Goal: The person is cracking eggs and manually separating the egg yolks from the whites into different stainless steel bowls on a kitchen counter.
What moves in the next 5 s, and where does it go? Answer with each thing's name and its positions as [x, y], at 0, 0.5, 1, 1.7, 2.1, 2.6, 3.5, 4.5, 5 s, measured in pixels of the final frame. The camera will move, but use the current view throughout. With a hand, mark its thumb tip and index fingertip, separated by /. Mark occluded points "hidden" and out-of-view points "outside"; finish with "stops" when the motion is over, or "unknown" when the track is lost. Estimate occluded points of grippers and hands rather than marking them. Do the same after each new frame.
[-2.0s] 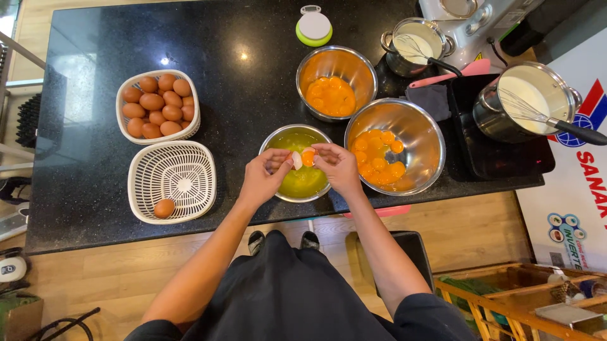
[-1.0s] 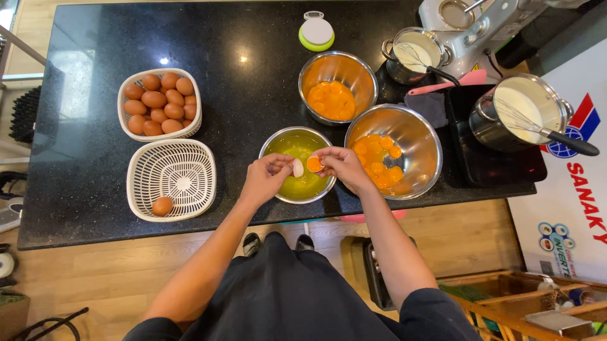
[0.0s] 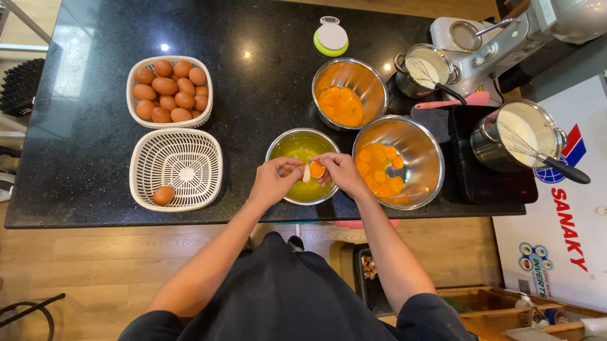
brown eggshell half: [317, 170] [320, 166] [315, 170] [319, 163] [314, 164] [370, 151] [436, 196] hidden hidden
brown eggshell half: [305, 172] [306, 169] [306, 169] [307, 166] [301, 165] [304, 165] [430, 195] hidden hidden
brown egg: [163, 195] [163, 195] [163, 195] [163, 195] [163, 195] [163, 195] [163, 195] [257, 176] [306, 165]
left hand: [300, 171]/[300, 164] [300, 165]/[300, 161] [303, 168]/[301, 162] [300, 164]/[301, 159] [297, 164]/[295, 159] [299, 162]/[299, 158] [408, 178]/[407, 157] [186, 196]/[173, 193] [307, 162]/[295, 153]
right hand: [322, 158]/[311, 161] [325, 152]/[316, 159] [317, 154]/[308, 162] [324, 150]/[315, 155] [320, 151]/[310, 156] [381, 143]/[373, 142] [440, 196]/[431, 187] [490, 209]/[480, 210] [573, 221]/[546, 222]

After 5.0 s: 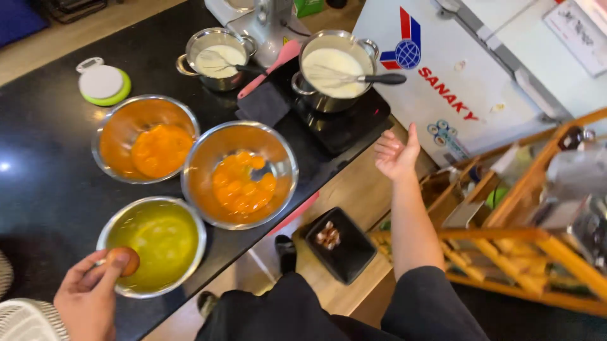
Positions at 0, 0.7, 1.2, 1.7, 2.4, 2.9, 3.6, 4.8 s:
brown egg: [122, 260] [192, 226] [194, 230] [194, 235] [172, 251] [167, 249] [156, 250] [163, 239]
left hand: [117, 259]/[102, 255] [194, 224]/[175, 219] [197, 227]/[178, 223] [197, 233]/[190, 226] [159, 259]/[154, 253] [156, 267]/[145, 250] [156, 257]/[149, 245] [139, 256]/[134, 246]
right hand: [416, 120]/[396, 137] [401, 97]/[386, 113] [398, 98]/[382, 111] [320, 139]/[311, 150] [180, 261]/[160, 247] [170, 249]/[172, 229] [158, 257]/[152, 241] [178, 237]/[171, 223]

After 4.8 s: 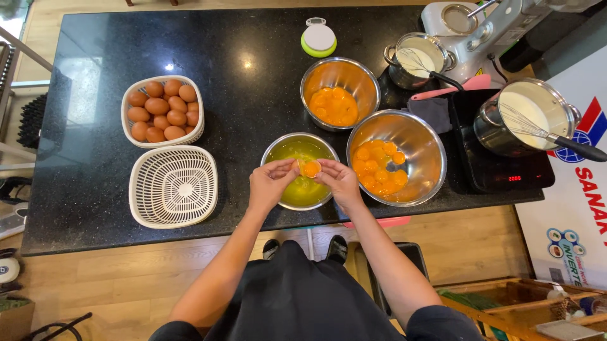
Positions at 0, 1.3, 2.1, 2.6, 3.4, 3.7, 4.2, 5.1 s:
right hand: [318, 174]/[317, 162] [317, 166]/[322, 153] [325, 158]/[319, 160] [323, 160]/[314, 161] [329, 157]/[322, 157] [316, 156]/[316, 158] [324, 163]/[318, 163] [324, 160]/[314, 157]

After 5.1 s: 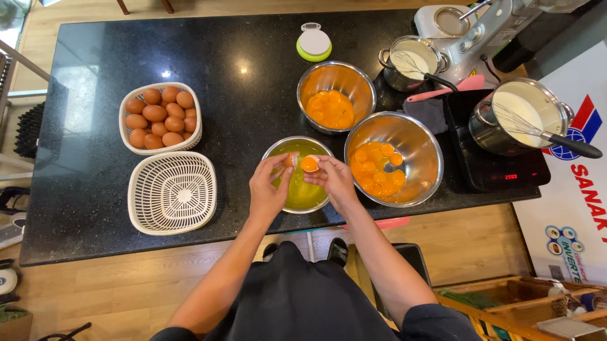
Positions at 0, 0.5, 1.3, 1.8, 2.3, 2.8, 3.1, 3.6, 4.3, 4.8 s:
brown egg: [310, 164] [313, 165] [344, 156] [375, 163] [393, 176] [426, 251] [426, 251] hidden hidden hidden
brown egg: [175, 124] [175, 124] [175, 124] [175, 124] [175, 124] [175, 124] [160, 120] [259, 153] [316, 186] [309, 179]
left hand: [291, 170]/[287, 155] [293, 169]/[287, 155] [291, 175]/[288, 168] [328, 161]/[326, 156] [409, 167]/[401, 161] [250, 121]/[243, 118] [178, 122]/[151, 116] [259, 160]/[260, 148] [297, 192]/[297, 178] [303, 184]/[302, 171]
right hand: [322, 161]/[313, 159] [324, 160]/[315, 157] [352, 154]/[343, 149] [375, 161]/[381, 158] [409, 167]/[400, 163] [462, 229]/[453, 227] [464, 218]/[465, 214] [320, 186]/[323, 174] [315, 194]/[318, 175] [308, 188]/[312, 174]

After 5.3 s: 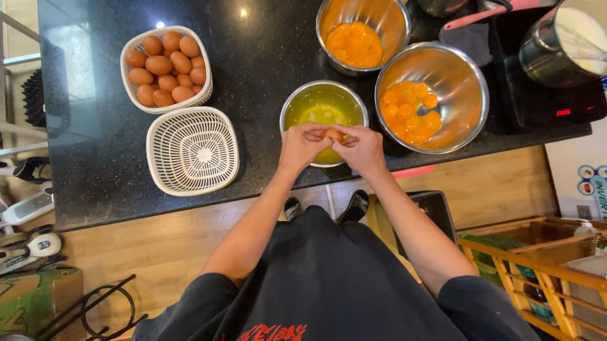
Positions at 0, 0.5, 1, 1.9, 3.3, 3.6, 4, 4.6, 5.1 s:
brown egg: [333, 135] [329, 127] [319, 120] [318, 116] [317, 111] [316, 111] [320, 113] [325, 118] [328, 121]
brown eggshell half: hidden [341, 123] [343, 125] [336, 123] [353, 118] [341, 119] [346, 118] [357, 122] [350, 123]
left hand: [329, 139]/[326, 127] [316, 132]/[316, 120] [310, 127]/[311, 116] [317, 124]/[317, 106] [310, 119]/[309, 108] [308, 116]/[309, 107] [311, 115]/[313, 109] [315, 113]/[320, 112] [320, 114]/[324, 113]
right hand: [333, 142]/[336, 125] [340, 132]/[340, 116] [346, 124]/[344, 112] [344, 124]/[339, 112] [346, 127]/[350, 111] [342, 126]/[344, 105] [351, 123]/[349, 108] [358, 133]/[356, 111] [351, 134]/[348, 113]

